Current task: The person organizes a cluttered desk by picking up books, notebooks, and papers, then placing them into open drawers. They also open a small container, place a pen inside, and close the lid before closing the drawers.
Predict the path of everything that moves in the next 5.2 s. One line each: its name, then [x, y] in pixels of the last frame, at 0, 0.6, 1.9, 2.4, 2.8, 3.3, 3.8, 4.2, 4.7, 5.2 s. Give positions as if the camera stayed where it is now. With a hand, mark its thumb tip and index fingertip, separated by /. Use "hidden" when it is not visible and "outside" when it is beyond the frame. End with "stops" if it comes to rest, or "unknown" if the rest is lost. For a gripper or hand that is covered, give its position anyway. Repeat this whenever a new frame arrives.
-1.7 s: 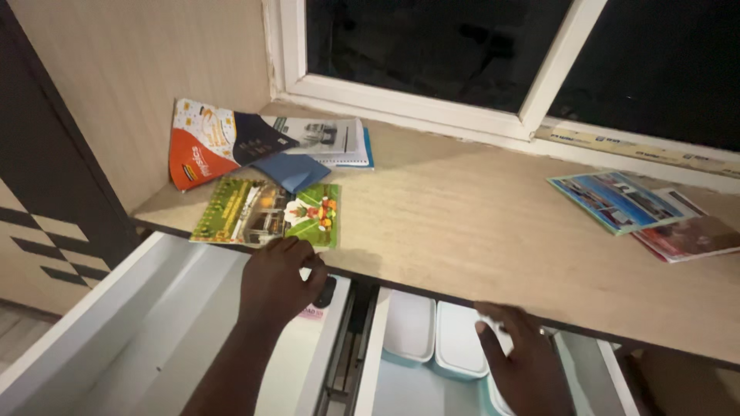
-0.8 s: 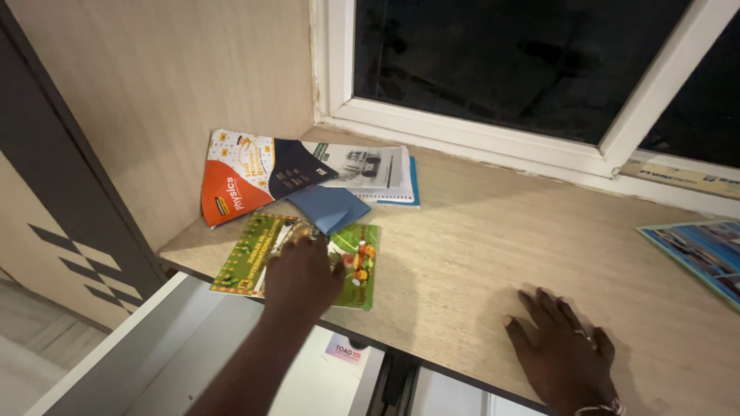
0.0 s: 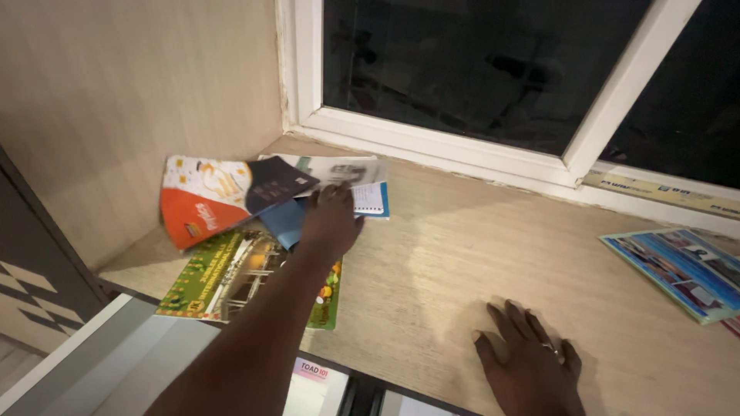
white SLM brochure: [335, 172] [476, 257] [532, 282] stops
spiral notebook with handwritten pages: [368, 200] [368, 200] [383, 193] [491, 278] [495, 287] [490, 283] [484, 284] [518, 337] outside outside
left hand: [363, 220]/[350, 193] [439, 267]/[434, 261] [369, 185]/[368, 181] [436, 302]/[434, 278] [445, 293]/[410, 263] [452, 298]/[410, 241] [422, 269]/[389, 241] [445, 318]/[413, 291] [455, 413]/[437, 383] outside
right hand: [480, 339]/[497, 306] [482, 341]/[502, 306] [498, 339]/[510, 328] [530, 342]/[552, 321] [538, 319]/[605, 314] [535, 296]/[575, 299] [530, 312]/[560, 307] [544, 355]/[583, 343] outside outside

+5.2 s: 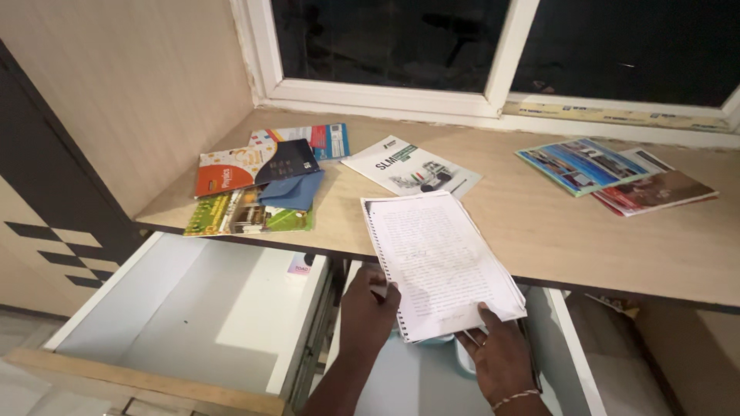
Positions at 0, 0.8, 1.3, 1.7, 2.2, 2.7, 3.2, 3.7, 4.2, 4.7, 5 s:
spiral notebook with handwritten pages: [439, 263] [443, 275] [443, 280] [462, 304] [481, 306] [460, 363] outside outside outside [399, 367] [399, 367]
left hand: [396, 286]/[383, 279] [401, 286]/[408, 294] [382, 269]/[386, 268] [378, 269]/[369, 255] [398, 295]/[389, 278] [402, 301]/[397, 273] [396, 355]/[386, 347] [424, 396]/[417, 378] [441, 403]/[431, 380] [418, 286]/[419, 270] [408, 254]/[396, 226]
right hand: [488, 310]/[481, 302] [490, 299]/[496, 284] [487, 306]/[492, 296] [512, 324]/[517, 307] [546, 303]/[577, 277] [527, 335]/[531, 313] [478, 371]/[479, 371] [475, 372]/[471, 370] [472, 360]/[468, 347] [463, 317]/[463, 314] [450, 304]/[450, 298]

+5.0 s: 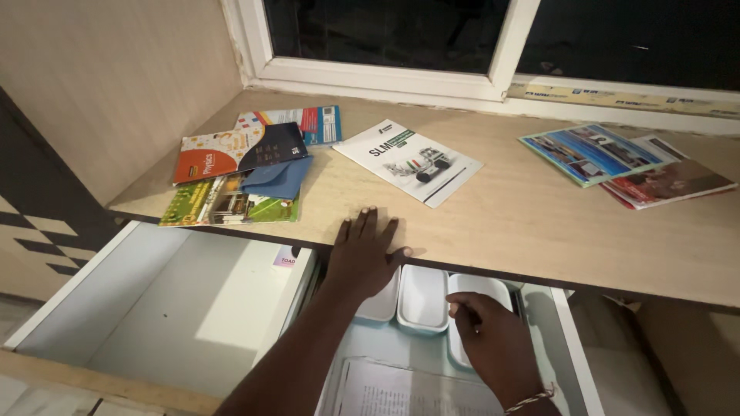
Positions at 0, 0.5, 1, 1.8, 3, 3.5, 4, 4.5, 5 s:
white SLM brochure: [407, 162] [407, 162] [404, 167] [422, 198] [422, 343] [432, 398] outside outside outside
left hand: [407, 252]/[394, 220] [399, 250]/[391, 218] [402, 252]/[391, 218] [408, 248]/[398, 214] outside/[428, 414] [418, 367]/[424, 330] [416, 381]/[422, 344] [409, 401]/[411, 376] [382, 377]/[368, 361]
right hand: [452, 308]/[452, 301] [403, 245]/[419, 212] [402, 231]/[422, 195] [436, 279]/[447, 236] outside/[505, 411] outside [484, 413]/[477, 380] [483, 386]/[467, 363] [487, 397]/[489, 397]

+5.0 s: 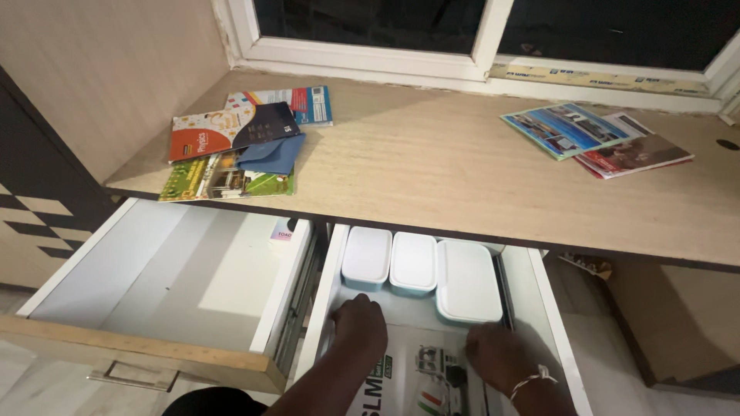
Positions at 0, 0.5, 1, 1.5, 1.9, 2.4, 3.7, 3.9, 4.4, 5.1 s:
white SLM brochure: [416, 376] [416, 378] [414, 380] [416, 378] [407, 357] [381, 315] stops
blue photo leaflet with green border: [564, 128] [564, 128] [564, 128] [564, 128] [564, 128] [564, 128] [536, 116] [507, 120] [491, 123] [431, 117]
red health insurance brochure: [632, 151] [632, 151] [632, 151] [632, 151] [632, 151] [632, 151] [632, 151] [632, 151] [632, 151] [617, 154]
left hand: [374, 332]/[361, 320] [391, 337]/[369, 316] [401, 350]/[394, 320] [404, 346]/[393, 322] [353, 239]/[349, 226] [341, 219]/[320, 188] [356, 192]/[342, 159] stops
right hand: [470, 346]/[472, 347] [472, 389]/[497, 399] [481, 393]/[497, 394] [477, 364]/[497, 369] [474, 341]/[491, 353] [460, 281]/[464, 265] [527, 153]/[519, 141] [521, 158]/[505, 149] [506, 150]/[518, 145] [545, 159]/[567, 154]

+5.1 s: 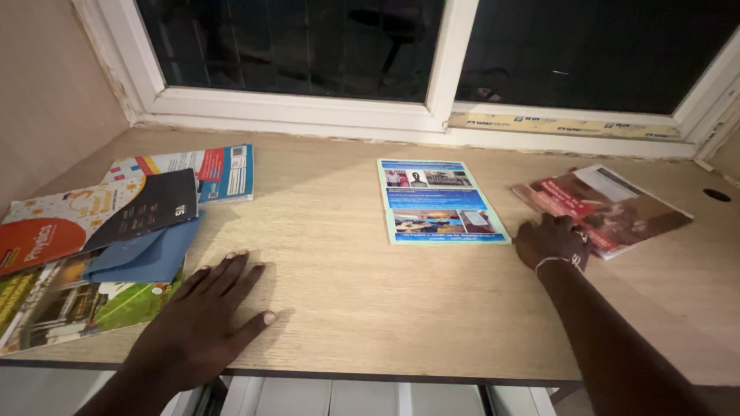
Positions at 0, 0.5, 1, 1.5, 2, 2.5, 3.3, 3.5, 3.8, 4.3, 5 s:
red health insurance brochure: [604, 209] [593, 211] [602, 214] [548, 201] [436, 225] [436, 223] [442, 218] [447, 220] [453, 212] [463, 211] [308, 281]
left hand: [269, 316]/[258, 259] [270, 313]/[258, 258] [270, 313]/[256, 259] [269, 313]/[255, 260] [266, 307]/[253, 270] [179, 341]/[154, 301] [89, 413]/outside outside outside outside [36, 351]/[128, 363]
right hand: [527, 225]/[551, 216] [546, 227]/[556, 219] [563, 233]/[569, 236] [569, 233]/[576, 238] [455, 293]/[464, 271] [457, 283]/[462, 268] [470, 279]/[476, 253] [471, 277]/[480, 259] [480, 264]/[486, 267] [487, 273]/[490, 285] [284, 392]/[288, 362]

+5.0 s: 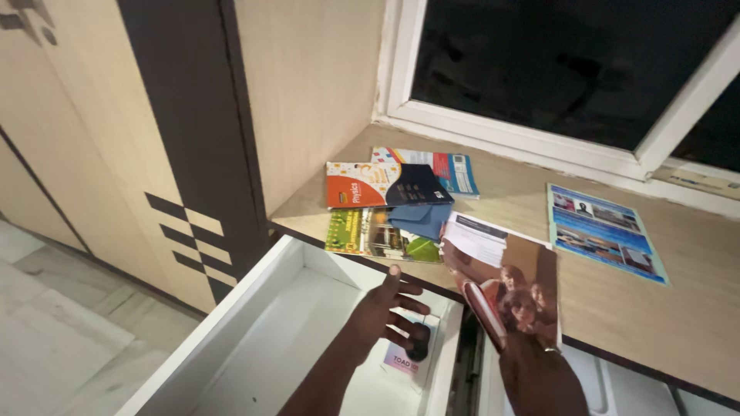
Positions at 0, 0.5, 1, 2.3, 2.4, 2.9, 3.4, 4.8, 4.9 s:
red health insurance brochure: [504, 281] [487, 305] [527, 295] [302, 319] [307, 328] [333, 317] [307, 355] [297, 348] [295, 345]
left hand: [394, 267]/[419, 294] [427, 319]/[434, 310] [440, 329]/[446, 309] [289, 260]/[301, 250] [279, 270]/[294, 261] [249, 261]/[263, 266] [340, 312]/[328, 315] [342, 326]/[331, 327] [344, 327]/[331, 328]
right hand: [508, 355]/[511, 335] [544, 335]/[565, 325] [563, 322]/[561, 316] [365, 335]/[363, 316] [355, 335]/[359, 320] [373, 351]/[365, 339] [364, 345]/[357, 350] outside outside

